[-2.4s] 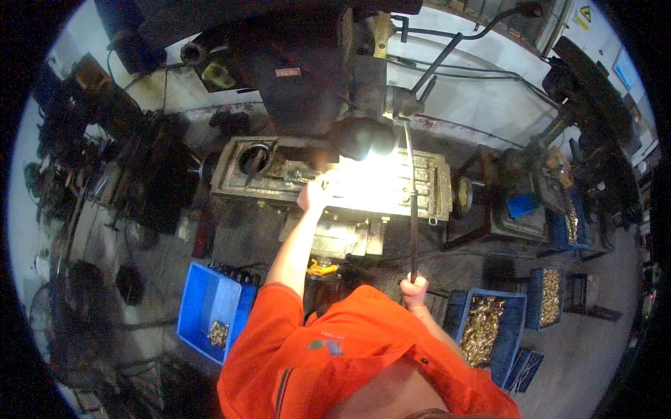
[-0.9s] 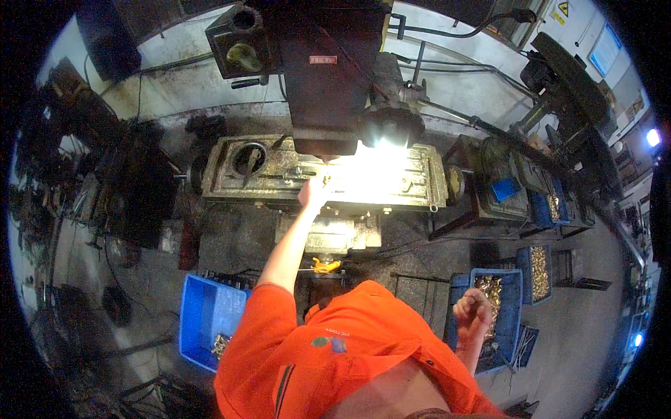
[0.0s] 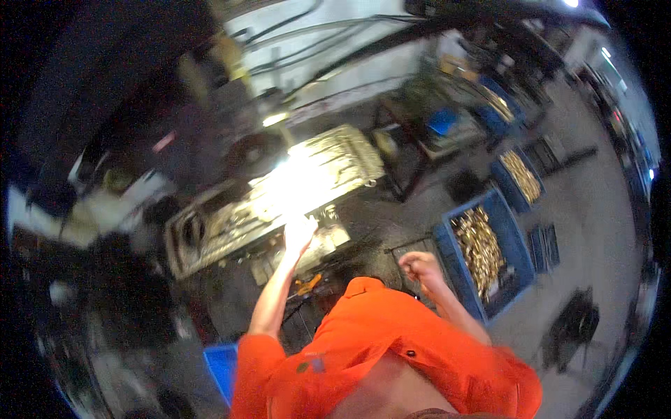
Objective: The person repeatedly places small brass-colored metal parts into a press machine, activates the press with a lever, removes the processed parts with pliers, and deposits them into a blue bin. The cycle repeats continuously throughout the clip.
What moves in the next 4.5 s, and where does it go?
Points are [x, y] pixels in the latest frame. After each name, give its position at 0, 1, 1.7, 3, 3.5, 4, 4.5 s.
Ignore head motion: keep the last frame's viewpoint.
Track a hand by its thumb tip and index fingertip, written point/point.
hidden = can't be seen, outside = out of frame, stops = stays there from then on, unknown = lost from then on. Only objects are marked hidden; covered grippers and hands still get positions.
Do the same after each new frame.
orange-handled hand tool: [306, 287] [306, 287] [311, 283] [301, 234] [321, 279] [298, 286] [294, 294]
small brass part: [311, 221] [282, 264] hidden [267, 275] [307, 281] hidden hidden
left hand: [315, 223]/[309, 225] [281, 270]/[283, 268] [304, 290]/[299, 289] [272, 274]/[275, 272] [305, 284]/[308, 272] [295, 294]/[294, 292] [275, 305]/[270, 301]
right hand: [411, 266]/[402, 262] [481, 278]/[481, 275] [474, 257]/[474, 253] [325, 245]/[330, 240] [340, 285]/[341, 280] [376, 276]/[367, 269] [368, 278]/[360, 273]

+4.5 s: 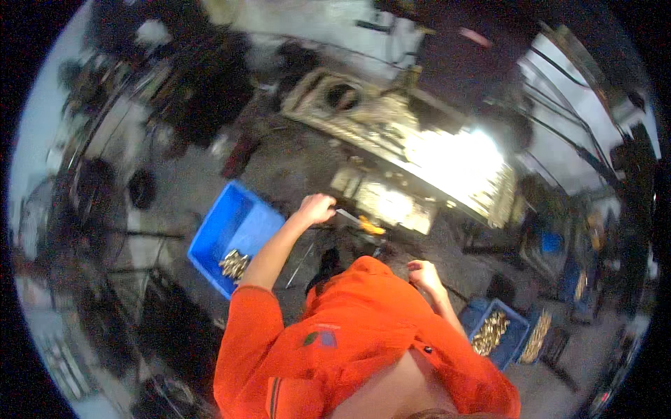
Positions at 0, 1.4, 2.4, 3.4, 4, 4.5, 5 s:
long black press lever: [598, 162] [598, 162] [598, 162] [598, 162] [598, 162] [598, 162] [514, 238]
small brass part: hidden [383, 262] [410, 227] [413, 148] [410, 153] stops
left hand: [333, 213]/[332, 205] [241, 240]/[237, 235] [411, 232]/[414, 222] [422, 155]/[417, 151] [413, 158]/[400, 156] [426, 157]/[413, 156] [422, 158]/[415, 145]
right hand: [411, 275]/[409, 265] [392, 267]/[389, 256] [415, 244]/[410, 219] [443, 280]/[442, 267] [525, 275]/[529, 254] unknown

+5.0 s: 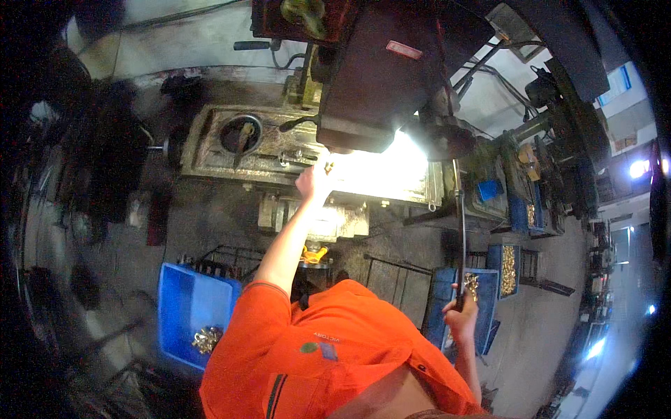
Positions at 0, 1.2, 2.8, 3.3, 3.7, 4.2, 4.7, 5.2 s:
long black press lever: [460, 220] [411, 212] [408, 204] [417, 199] stops
small brass part: [329, 167] [316, 165] [317, 165] [320, 162] stops
left hand: [338, 169]/[326, 157] [327, 166]/[310, 174] [329, 165]/[311, 171] [330, 162]/[315, 167] stops
right hand: [452, 308]/[455, 289] [420, 293]/[422, 292] [406, 275]/[411, 277] [410, 272]/[414, 274] [409, 270]/[414, 270] stops

